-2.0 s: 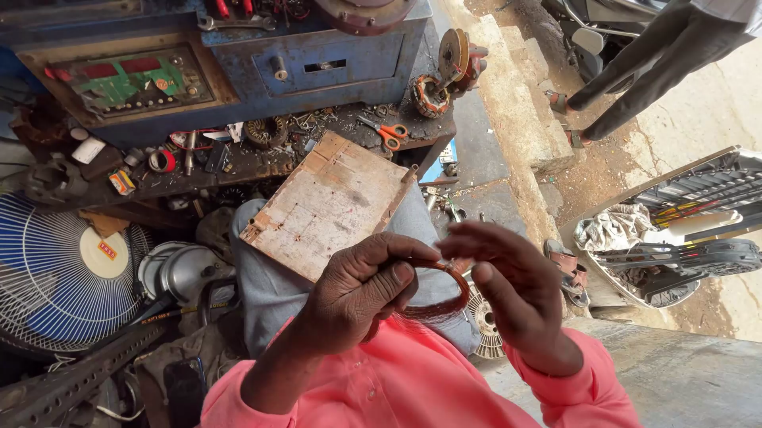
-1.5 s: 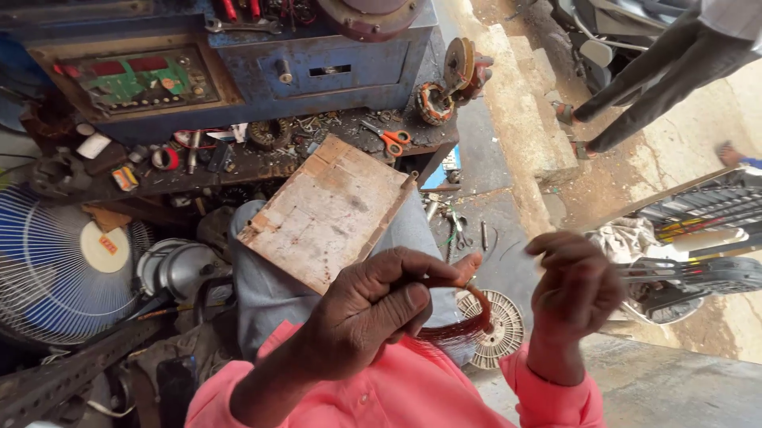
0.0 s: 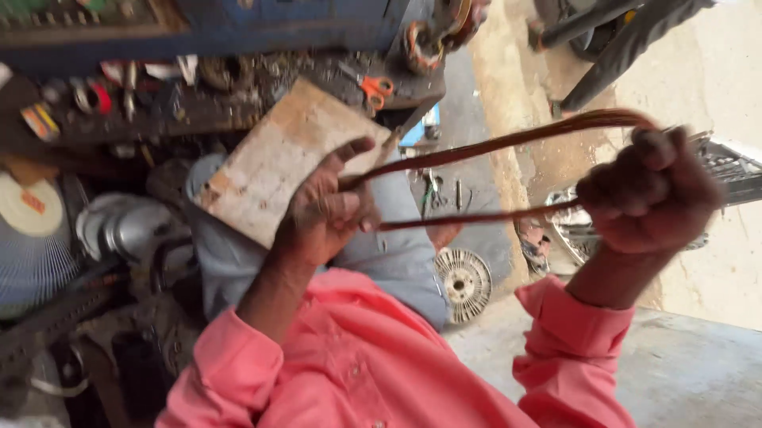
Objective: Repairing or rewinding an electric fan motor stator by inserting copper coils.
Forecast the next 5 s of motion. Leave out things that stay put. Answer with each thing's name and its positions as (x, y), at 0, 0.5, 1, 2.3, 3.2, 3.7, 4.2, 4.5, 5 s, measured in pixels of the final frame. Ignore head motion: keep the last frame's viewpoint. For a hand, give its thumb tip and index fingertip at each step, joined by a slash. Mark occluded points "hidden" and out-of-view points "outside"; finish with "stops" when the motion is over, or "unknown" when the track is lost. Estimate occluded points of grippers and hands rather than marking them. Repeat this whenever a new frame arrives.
copper wire coil: (506, 172) (479, 185) (567, 137) (539, 228) (607, 250) (586, 367) (587, 378) (621, 206) (410, 7)
left hand: (352, 201)/(372, 145) (354, 232)/(370, 169) (422, 259)/(428, 202) (487, 285)/(483, 257) (408, 303)/(425, 287) unknown
right hand: (693, 131)/(661, 166) (631, 135)/(608, 154) outside/(685, 112) (583, 234)/(564, 242) (695, 279)/(673, 279) (645, 391)/(657, 347) (673, 412)/(701, 406) (682, 261)/(682, 273) outside

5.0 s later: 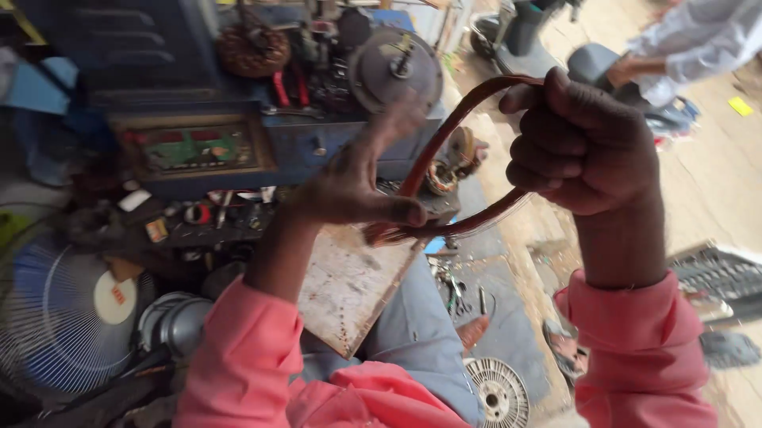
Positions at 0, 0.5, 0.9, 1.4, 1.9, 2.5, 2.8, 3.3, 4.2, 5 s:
copper wire coil: (464, 160) (374, 194) (372, 193) (384, 190) (359, 228) (362, 279) (346, 281) (340, 323) (352, 331) (357, 344)
left hand: (415, 219)/(405, 95) (300, 268)/(358, 185) (335, 238)/(362, 214) (269, 219)/(291, 230) (304, 219)/(328, 231) (310, 302)/(333, 283) (324, 304)/(303, 257) (333, 277)/(331, 272) (343, 357)/(349, 283) (340, 352)/(321, 290)
right hand: (565, 78)/(518, 110) (448, 99)/(419, 123) (471, 103)/(455, 126) (498, 109)/(488, 128) (394, 288)/(425, 234) (392, 270)/(389, 277) (383, 288)/(373, 288) (372, 306)/(370, 321) (395, 328)/(377, 333) (368, 328)/(372, 351)

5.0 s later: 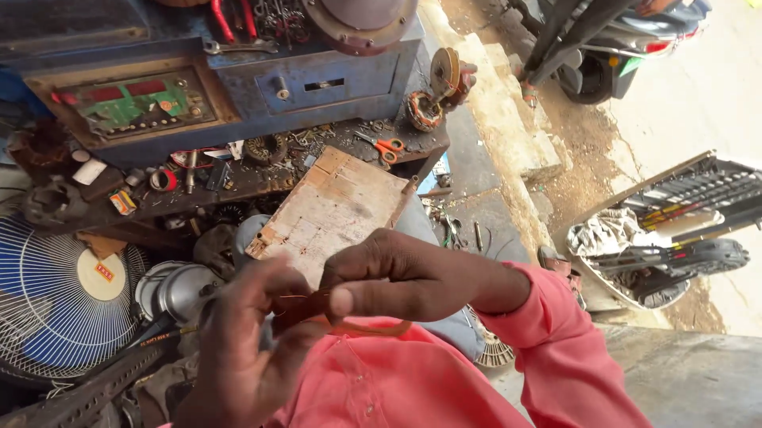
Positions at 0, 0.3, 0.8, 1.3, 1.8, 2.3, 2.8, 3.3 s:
copper wire coil: (333, 315) (331, 325) (333, 326) (341, 323) (318, 321) (307, 323) (225, 344) outside
left hand: (317, 325)/(287, 264) (289, 323)/(303, 286) (299, 307)/(298, 301) (324, 317)/(307, 260) (299, 311)/(302, 270) (313, 322)/(272, 249) (193, 374)/(175, 324) (221, 379)/(214, 359)
right hand: (341, 299)/(351, 319) (340, 294)/(342, 316) (329, 303)/(325, 317) (329, 297)/(326, 309) (325, 308)/(320, 295) (320, 269)/(329, 286) (337, 229)/(331, 193) (384, 262)/(377, 261)

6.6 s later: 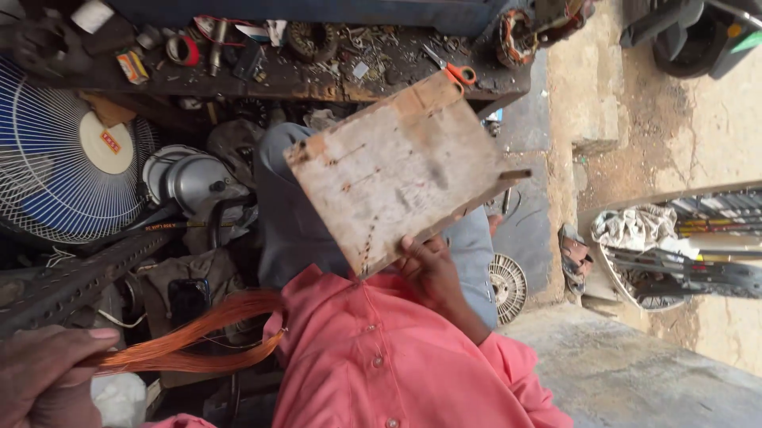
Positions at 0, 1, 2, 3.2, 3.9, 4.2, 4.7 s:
copper wire coil: (196, 333) (362, 306) outside (320, 211) (328, 231) (331, 246) (325, 243)
wooden winding board with pegs: (399, 172) (393, 204) stops
left hand: (103, 350)/(108, 331) (325, 340)/(333, 287) outside (304, 367)/(219, 324) (299, 229)/(319, 213) (308, 233)/(324, 215) (304, 233)/(319, 214)
right hand: (407, 237)/(410, 210) (375, 321)/(342, 274) (347, 199)/(282, 295) (390, 227)/(367, 215) (382, 195)/(344, 170) (370, 205)/(354, 206) (364, 199)/(351, 198)

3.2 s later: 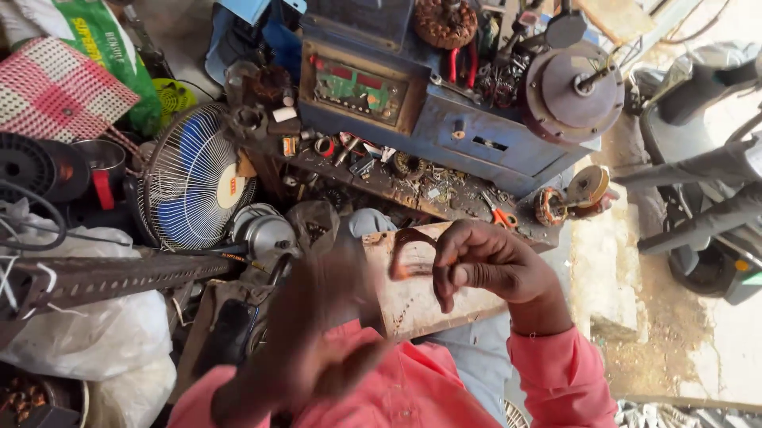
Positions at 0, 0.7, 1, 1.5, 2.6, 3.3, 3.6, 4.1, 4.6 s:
copper wire coil: (417, 253) (415, 269) (412, 282) (407, 280) (424, 245) (438, 250) (444, 254) (447, 258) (416, 305)
left hand: (389, 339)/(368, 278) (400, 260)/(417, 253) (400, 269)/(413, 261) (394, 270)/(408, 261) (398, 277)/(387, 245) (372, 235)/(373, 225) (429, 221)/(425, 155) (435, 254)/(455, 235) (414, 265)/(422, 254)
right hand: (459, 275)/(446, 264) (456, 257)/(434, 237) (447, 261)/(435, 261) (445, 255)/(433, 256) (455, 240)/(452, 243) (470, 233)/(469, 239) (465, 248)/(462, 249) (461, 267)/(448, 256) (490, 272)/(481, 262)

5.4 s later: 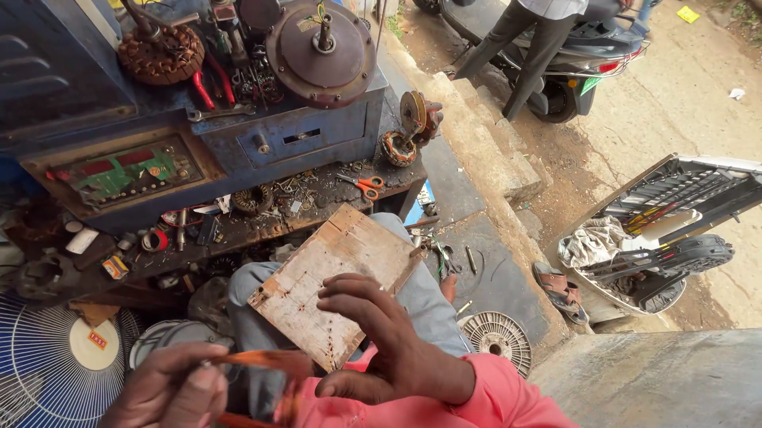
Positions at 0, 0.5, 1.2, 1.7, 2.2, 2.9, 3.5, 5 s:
copper wire coil: (264, 386) (283, 381) (286, 372) (254, 390) (242, 370) (234, 364) (243, 426) (281, 415)
left hand: (208, 381)/(215, 353) (248, 360)/(251, 339) (237, 338)/(247, 290) (198, 380)/(207, 302) (130, 347)/(137, 295) (72, 419)/(71, 386) outside/(144, 398) (273, 412)/(269, 395)
right hand: (325, 397)/(329, 309) (310, 401)/(297, 337) (322, 335)/(308, 335) (309, 346)/(303, 342) (336, 376)/(313, 362) (352, 286)/(340, 303) (267, 380)/(275, 396) (298, 402)/(290, 424)

